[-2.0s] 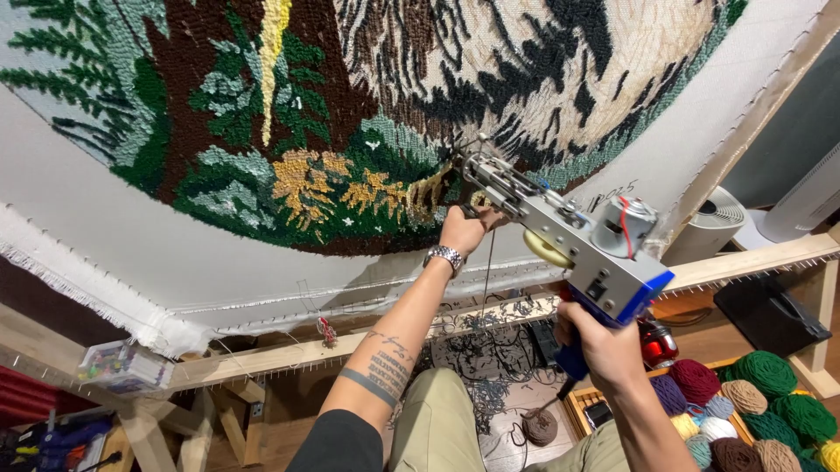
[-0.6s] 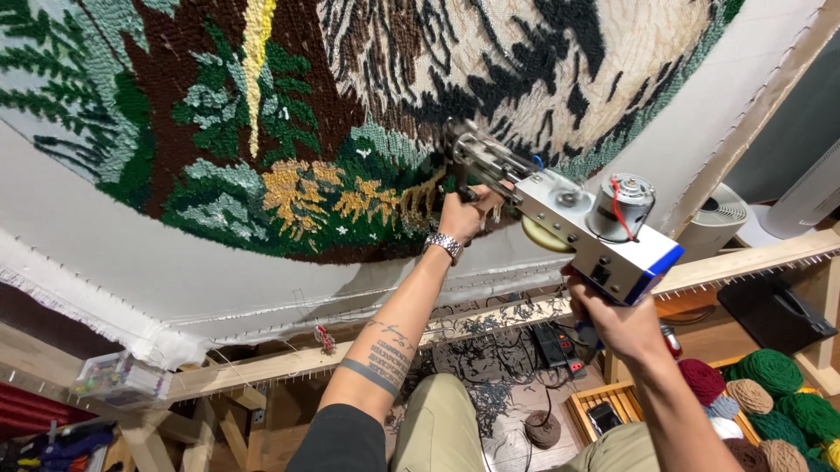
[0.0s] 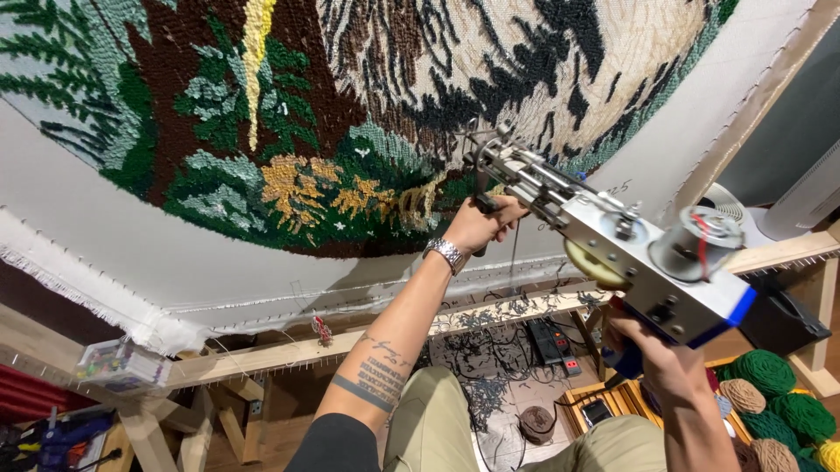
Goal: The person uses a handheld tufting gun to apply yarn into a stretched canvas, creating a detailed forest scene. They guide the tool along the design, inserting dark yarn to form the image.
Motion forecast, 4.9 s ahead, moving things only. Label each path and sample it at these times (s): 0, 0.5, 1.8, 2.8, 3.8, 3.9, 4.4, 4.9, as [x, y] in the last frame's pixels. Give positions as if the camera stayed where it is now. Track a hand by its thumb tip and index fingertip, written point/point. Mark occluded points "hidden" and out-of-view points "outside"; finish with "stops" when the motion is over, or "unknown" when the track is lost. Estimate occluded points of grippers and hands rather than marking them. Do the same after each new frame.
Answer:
silver and blue tufting gun: [625, 256] [617, 253] [570, 222] [577, 220] [634, 249] [635, 248] [664, 258] [665, 270]
left hand: [524, 207]/[526, 216] [506, 234]/[516, 218] [488, 192]/[480, 190] [485, 197]/[478, 195] [527, 219]/[516, 220] [506, 223]/[513, 184] [537, 238]/[557, 231] [541, 263]/[534, 262]
right hand: [610, 322]/[626, 320] [608, 324]/[623, 320] [546, 286]/[550, 295] [556, 285]/[554, 292] [622, 320]/[631, 324] [622, 319]/[625, 322] [650, 327]/[660, 325] [649, 340]/[660, 375]

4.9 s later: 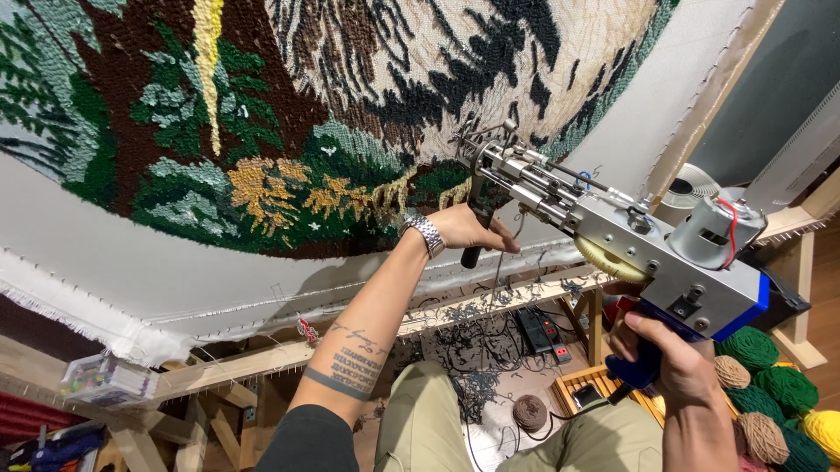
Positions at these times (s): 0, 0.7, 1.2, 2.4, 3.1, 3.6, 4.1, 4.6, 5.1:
silver and blue tufting gun: [638, 249] [632, 243] [604, 232] [598, 224] [574, 202] [585, 195] [589, 193] [626, 214] [643, 222]
left hand: [519, 249]/[514, 250] [459, 180]/[458, 201] [499, 217]/[507, 211] [500, 215]/[497, 204] [498, 186]/[489, 185] [504, 187]/[506, 186] [478, 208]/[499, 172] [512, 213]/[528, 203] [520, 226]/[519, 225]
right hand: [627, 319]/[639, 351] [625, 316]/[629, 341] [599, 303]/[612, 314] [596, 295]/[609, 302] [572, 272]/[572, 275] [585, 265]/[580, 263] [598, 259]/[601, 267] [630, 280]/[642, 281] [641, 295]/[644, 285]

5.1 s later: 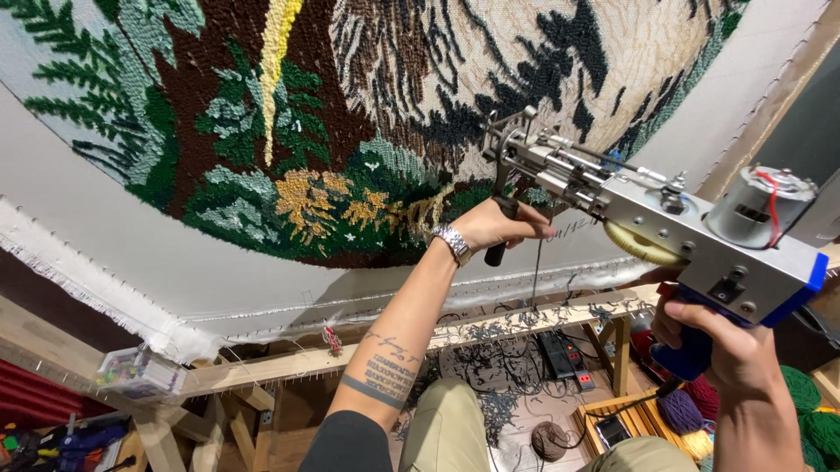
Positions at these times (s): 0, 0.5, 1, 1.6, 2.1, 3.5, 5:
silver and blue tufting gun: [675, 233] [635, 238] [620, 225] [610, 213] [621, 208] [645, 250] [621, 217]
left hand: [549, 233]/[547, 233] [533, 234]/[546, 225] [523, 221]/[541, 214] [532, 194]/[532, 205] [511, 211]/[537, 194] [552, 236]/[549, 239] [539, 197]/[542, 194]
right hand: [671, 306]/[674, 297] [639, 305]/[645, 302] [622, 294]/[624, 289] [601, 279]/[597, 278] [619, 274]/[618, 270] [646, 320]/[649, 318] [617, 286]/[614, 288]

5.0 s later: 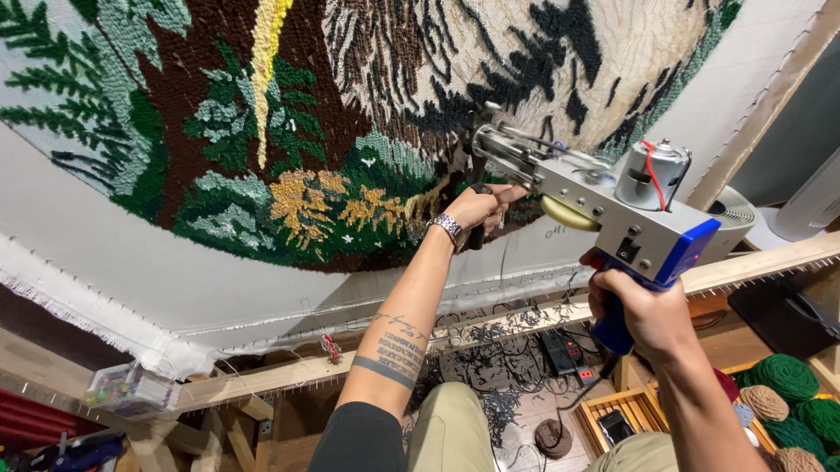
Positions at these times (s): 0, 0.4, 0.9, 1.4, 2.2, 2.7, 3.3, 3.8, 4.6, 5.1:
silver and blue tufting gun: [600, 208] [602, 198] [674, 227] [685, 222] [670, 236] [643, 239] [630, 229] [612, 226] [595, 212] [599, 207]
left hand: [520, 192]/[524, 189] [526, 179]/[530, 187] [538, 206]/[556, 209] [534, 193]/[531, 198] [467, 156]/[465, 167] [528, 235]/[535, 235] [532, 225]/[531, 216] [528, 221]/[522, 217] [522, 203]/[513, 193] [523, 199]/[512, 191]
right hand: [598, 276]/[595, 278] [618, 272]/[638, 241] [674, 298]/[677, 292] [671, 284]/[668, 289] [660, 301]/[652, 301] [641, 302]/[654, 294] [624, 288]/[632, 281] [605, 284]/[612, 283] [581, 279]/[580, 273] [583, 274]/[583, 265]

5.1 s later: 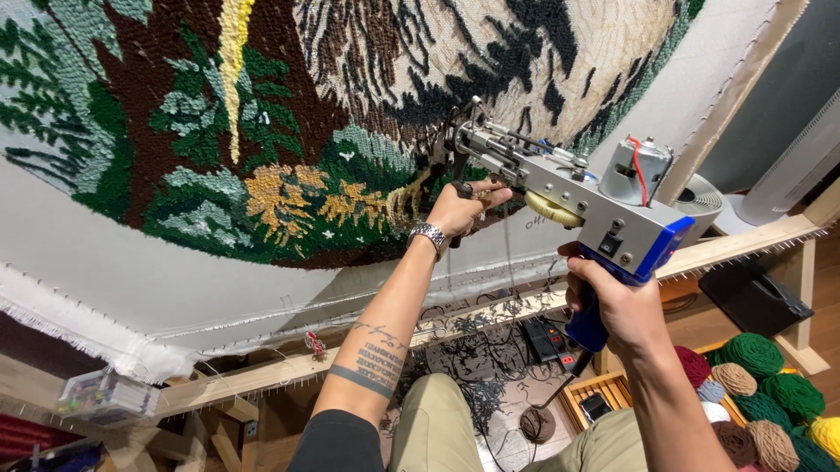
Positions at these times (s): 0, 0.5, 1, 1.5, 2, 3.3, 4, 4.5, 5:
silver and blue tufting gun: [584, 201] [564, 220] [575, 208] [588, 222] [646, 254] stops
left hand: [508, 193]/[496, 185] [493, 195]/[483, 189] [496, 192]/[484, 186] [508, 204]/[497, 190] [543, 203]/[538, 206] [454, 155]/[441, 150] [454, 155]/[443, 138] [487, 206]/[486, 208] [533, 229]/[533, 231]
right hand: [570, 269]/[570, 260] [557, 279]/[553, 300] [558, 274]/[555, 280] [580, 287]/[586, 299] [640, 320]/[621, 309] [637, 325]/[647, 349] [635, 324]/[642, 315] [638, 322]/[638, 310] [646, 322]/[658, 317]

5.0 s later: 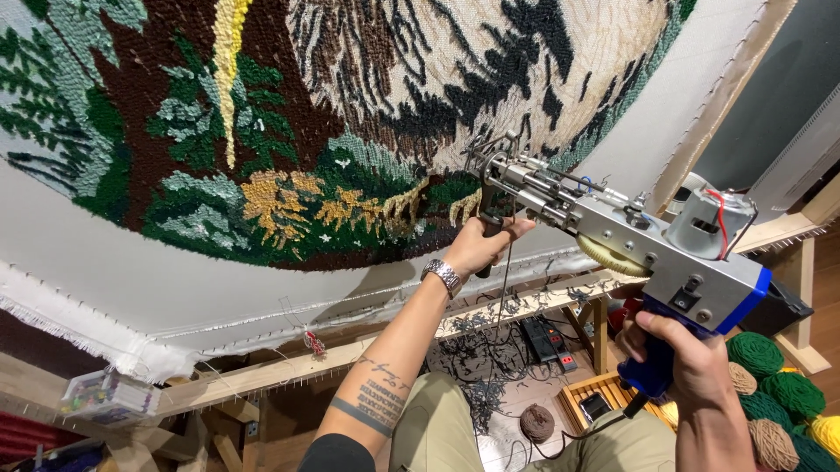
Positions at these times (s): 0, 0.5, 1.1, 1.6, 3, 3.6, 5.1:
silver and blue tufting gun: [635, 249] [625, 242] [617, 232] [579, 203] [595, 202] [597, 198] [617, 224]
left hand: [527, 226]/[528, 227] [515, 226]/[521, 233] [522, 216]/[512, 211] [506, 190]/[491, 180] [514, 179]/[495, 167] [511, 173]/[498, 162] [528, 209]/[520, 204]
right hand: [640, 317]/[651, 312] [626, 309]/[639, 308] [614, 300]/[628, 298] [566, 271]/[576, 279] [580, 264]/[582, 267] [585, 258]/[592, 265] [608, 284]/[619, 293]

